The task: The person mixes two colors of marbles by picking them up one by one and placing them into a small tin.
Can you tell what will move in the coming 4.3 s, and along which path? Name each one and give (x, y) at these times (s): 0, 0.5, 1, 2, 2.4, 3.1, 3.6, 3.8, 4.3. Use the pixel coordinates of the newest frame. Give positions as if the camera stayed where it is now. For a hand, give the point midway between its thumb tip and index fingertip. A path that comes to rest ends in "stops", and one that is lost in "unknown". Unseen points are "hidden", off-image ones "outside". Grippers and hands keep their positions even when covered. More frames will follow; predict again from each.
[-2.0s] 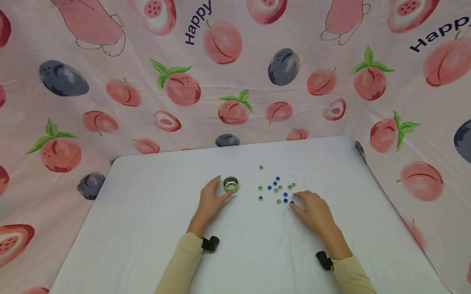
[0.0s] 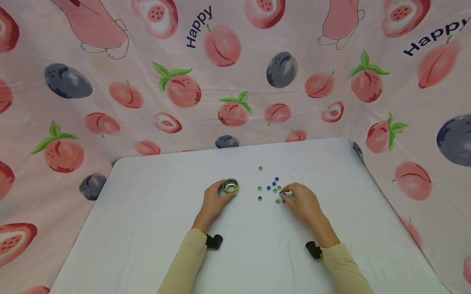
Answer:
blue glass marble: (281, 193) (266, 188) (249, 185) (234, 186) stops
right hand: (273, 194) (258, 189) (240, 185) (226, 185) (233, 186) (247, 191) (251, 198) stops

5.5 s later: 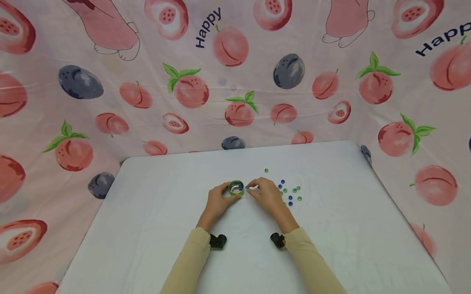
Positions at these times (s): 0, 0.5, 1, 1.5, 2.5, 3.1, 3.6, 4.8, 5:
green glass marble: (284, 204) (284, 204) (284, 204) (284, 204) (284, 204) (284, 204) (283, 204) (276, 197) (274, 196)
right hand: (239, 188) (234, 187) (234, 187) (242, 190) (266, 200) (275, 206) (275, 206) (268, 198) (265, 197)

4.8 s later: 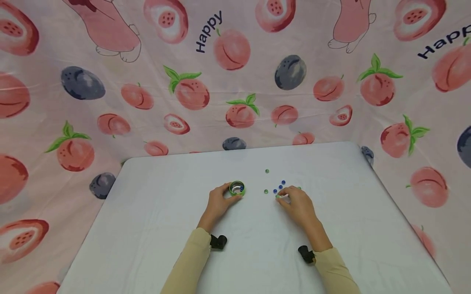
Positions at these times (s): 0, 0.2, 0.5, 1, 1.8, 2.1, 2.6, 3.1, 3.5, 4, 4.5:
green glass marble: (277, 197) (275, 196) (269, 193) (259, 189) (243, 187) (241, 190) hidden hidden hidden hidden hidden
right hand: (269, 198) (266, 197) (261, 195) (251, 190) (235, 186) (235, 187) (241, 188) (250, 191) (259, 195) (271, 199) (280, 203)

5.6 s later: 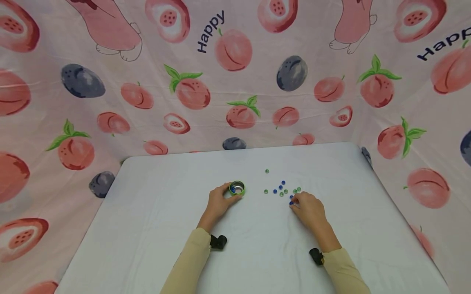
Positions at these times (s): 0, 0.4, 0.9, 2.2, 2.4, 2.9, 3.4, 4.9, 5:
blue glass marble: (291, 203) (287, 200) (277, 195) (247, 186) (243, 186) hidden hidden hidden hidden
right hand: (283, 205) (280, 203) (269, 196) (238, 187) (236, 187) (235, 187) (241, 190) (290, 198) (291, 199)

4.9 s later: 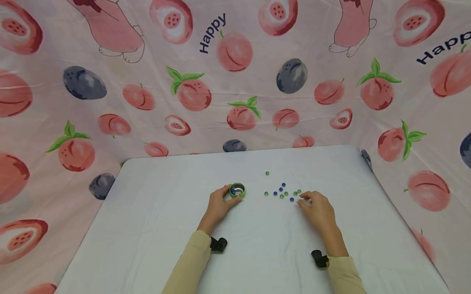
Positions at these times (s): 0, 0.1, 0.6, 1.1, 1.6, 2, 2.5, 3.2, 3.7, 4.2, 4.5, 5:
green glass marble: (300, 201) (300, 201) (300, 201) (298, 201) (292, 198) (282, 194) (264, 191) (245, 188) (242, 190) hidden hidden hidden
right hand: (291, 200) (291, 201) (292, 203) (291, 201) (284, 199) (274, 195) (255, 192) (237, 189) (234, 189) (242, 190) (249, 191) (262, 192)

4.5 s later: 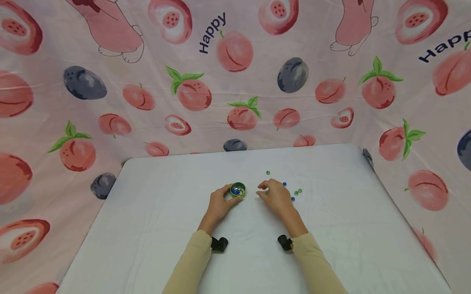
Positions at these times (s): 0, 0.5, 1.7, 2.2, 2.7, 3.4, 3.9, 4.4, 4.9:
blue glass marble: (293, 198) hidden (292, 198) (293, 198) (291, 195) (286, 191) (276, 190) (262, 188) (251, 188)
right hand: (249, 190) (263, 192) (285, 199) (284, 200) (283, 197) (277, 192) (266, 191) (253, 189) (241, 189)

